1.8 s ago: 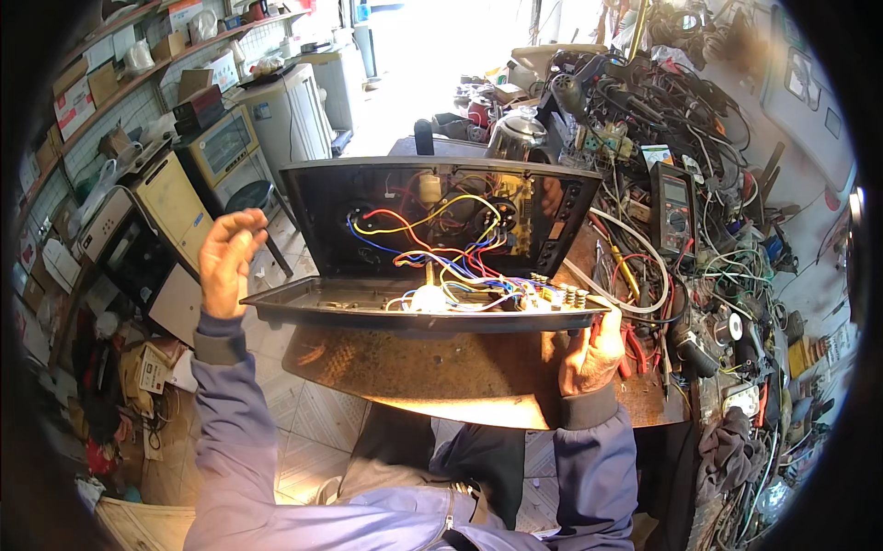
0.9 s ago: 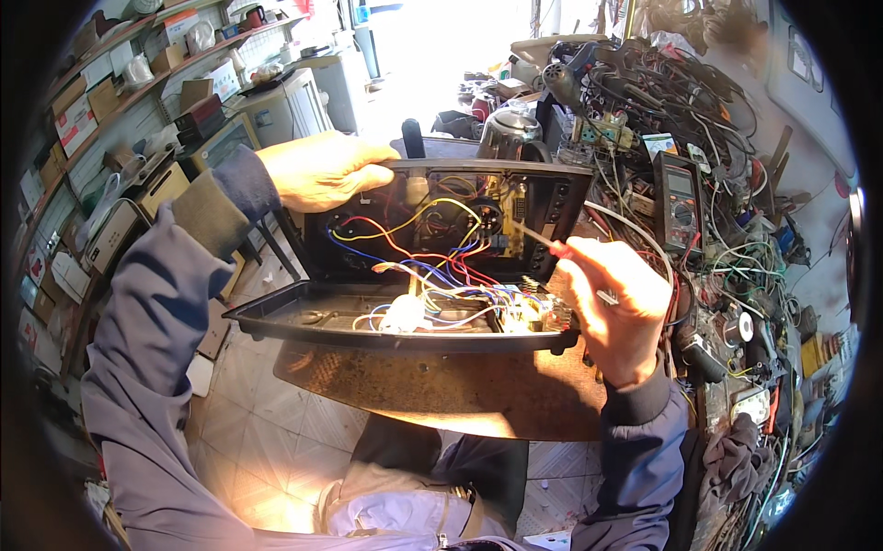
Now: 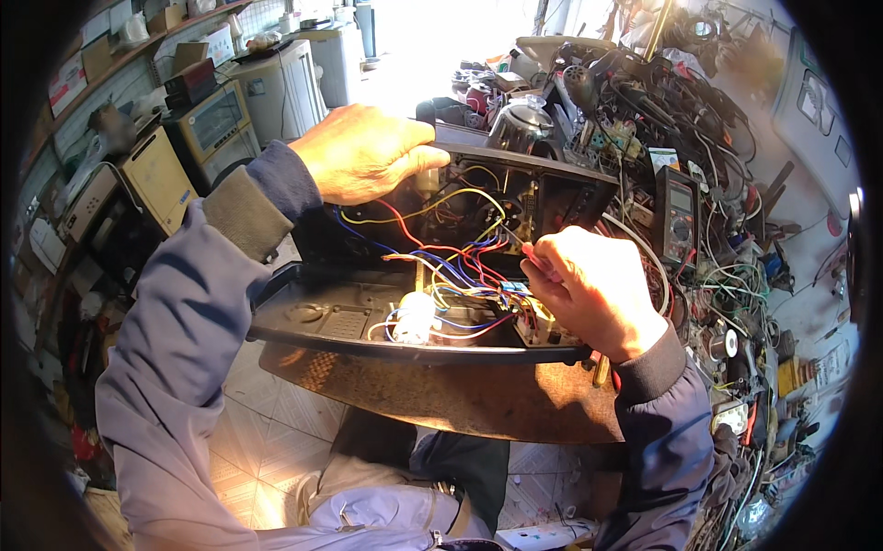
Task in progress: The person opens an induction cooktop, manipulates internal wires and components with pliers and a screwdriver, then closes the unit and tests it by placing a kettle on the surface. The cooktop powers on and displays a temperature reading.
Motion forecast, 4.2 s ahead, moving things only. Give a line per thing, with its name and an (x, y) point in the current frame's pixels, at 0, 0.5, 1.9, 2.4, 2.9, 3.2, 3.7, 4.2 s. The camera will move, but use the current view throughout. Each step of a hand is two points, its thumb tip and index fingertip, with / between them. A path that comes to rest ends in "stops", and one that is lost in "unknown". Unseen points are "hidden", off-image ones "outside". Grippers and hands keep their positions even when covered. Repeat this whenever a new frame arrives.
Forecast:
black glossy cooktop top panel: (448, 214) (447, 211) (438, 213) (434, 186) (420, 210) (423, 207) (424, 214) (423, 206)
cooktop base tray with circuit board: (417, 317) (417, 317) (422, 330) (418, 329) (412, 355) stops
thin red-handled screwdriver: (531, 253) (537, 249) hidden hidden (559, 318) (605, 301) (540, 260) (527, 253)
left hand: (441, 161)/(410, 165) (438, 162)/(415, 156) (481, 171)/(457, 145) (477, 134)/(451, 98) (467, 140)/(443, 117) (470, 151)/(442, 133) (468, 146)/(432, 134) (464, 146)/(422, 141)
right hand: (530, 265)/(548, 267) (540, 258)/(556, 260) (540, 341)/(541, 297) (553, 334)/(557, 293) (558, 330)/(560, 296) (604, 324)/(606, 300) (538, 273)/(550, 257) (522, 263)/(529, 249)

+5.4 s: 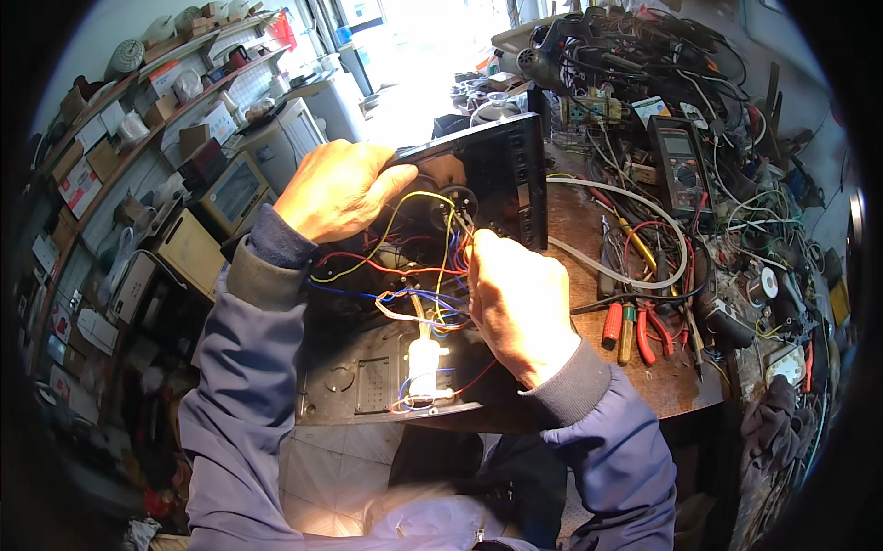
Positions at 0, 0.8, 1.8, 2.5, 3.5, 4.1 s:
right hand: (477, 262)/(483, 266) (462, 264)/(472, 255) (474, 285)/(467, 261) (472, 275)/(474, 259) (476, 274)/(480, 255) (478, 268)/(480, 254)

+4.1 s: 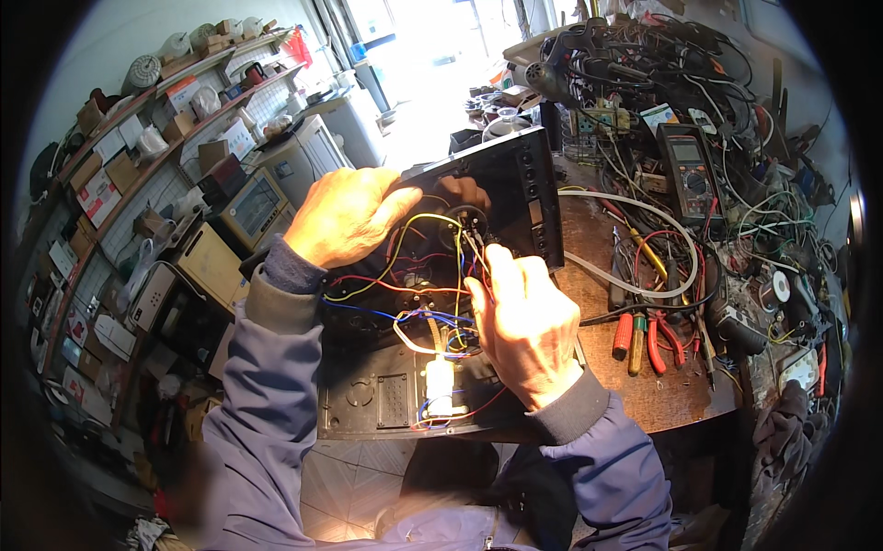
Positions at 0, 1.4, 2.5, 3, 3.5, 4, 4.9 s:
thin red-handled screwdriver: (483, 264) (488, 261) (493, 221) (521, 256) (532, 281) (532, 278) (603, 275)
blue wire with metal terminal: hidden (474, 265) (474, 249) (499, 269) (499, 288) (517, 301) (528, 320)
left hand: (416, 195)/(388, 198) (418, 195)/(389, 200) (424, 193)/(394, 195) (423, 188)/(395, 190) (476, 265)/(467, 247) (518, 283)/(519, 278) (519, 322)/(520, 310)
right hand: (489, 280)/(491, 267) (508, 291)/(502, 279) (476, 250)/(494, 253) (501, 278)/(507, 289) (517, 303)/(515, 312) (524, 300)/(519, 306) (600, 277)/(608, 257)

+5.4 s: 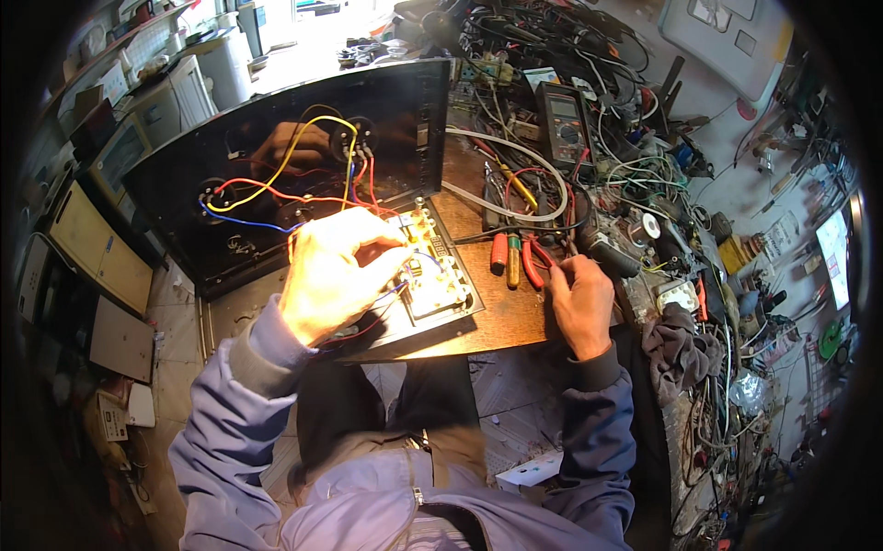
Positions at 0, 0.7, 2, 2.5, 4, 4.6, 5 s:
red-handled long-nose pliers: (534, 255) (534, 255) (535, 257) (543, 253) (433, 363) stops
blue wire with metal terminal: (411, 251) (409, 289) (414, 293) (410, 282) (411, 294) stops
left hand: (399, 253)/(396, 248) (401, 304)/(400, 296) (410, 305)/(407, 297) (411, 302)/(404, 293) (410, 309)/(408, 298) stops
right hand: (557, 269)/(566, 269) (517, 293)/(523, 294) (531, 282)/(549, 265) (546, 272)/(564, 257) (432, 385)/(415, 380) stops

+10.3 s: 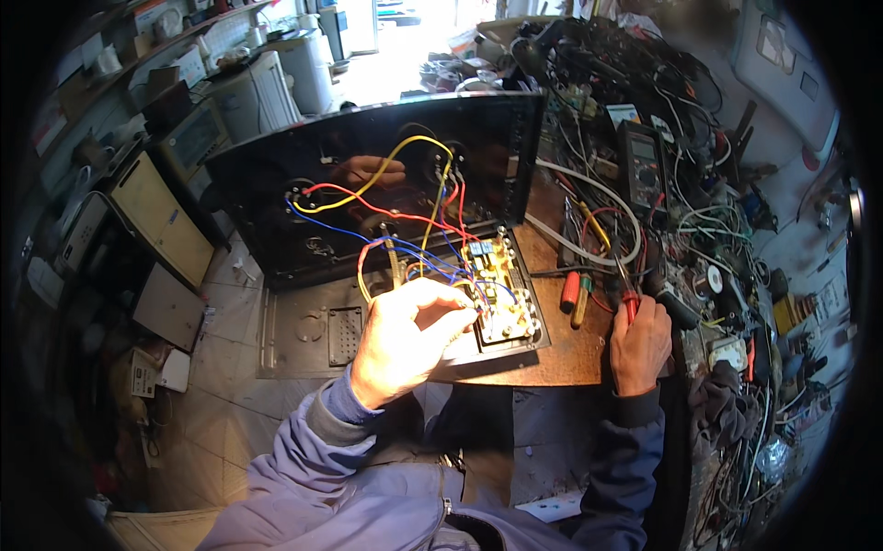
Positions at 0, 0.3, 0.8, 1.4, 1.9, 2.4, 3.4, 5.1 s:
red-handled long-nose pliers: (631, 296) (616, 321) stops
blue wire with metal terminal: (475, 306) (469, 279) (471, 232) (468, 197) (453, 185) (449, 181) (446, 182) (439, 205)
left hand: (466, 315)/(466, 308) (461, 269)/(465, 273) (463, 214)/(470, 218) (414, 179)/(412, 168) (386, 125)/(388, 96) (386, 130)/(392, 98) (387, 133)/(397, 98) (421, 154)/(404, 102)
right hand: (625, 307)/(641, 302) (528, 300)/(539, 279) (474, 244)/(481, 227) (474, 207)/(480, 204) (456, 191)/(463, 196) (452, 188)/(461, 192) (449, 184)/(458, 188) (574, 309)/(582, 302)

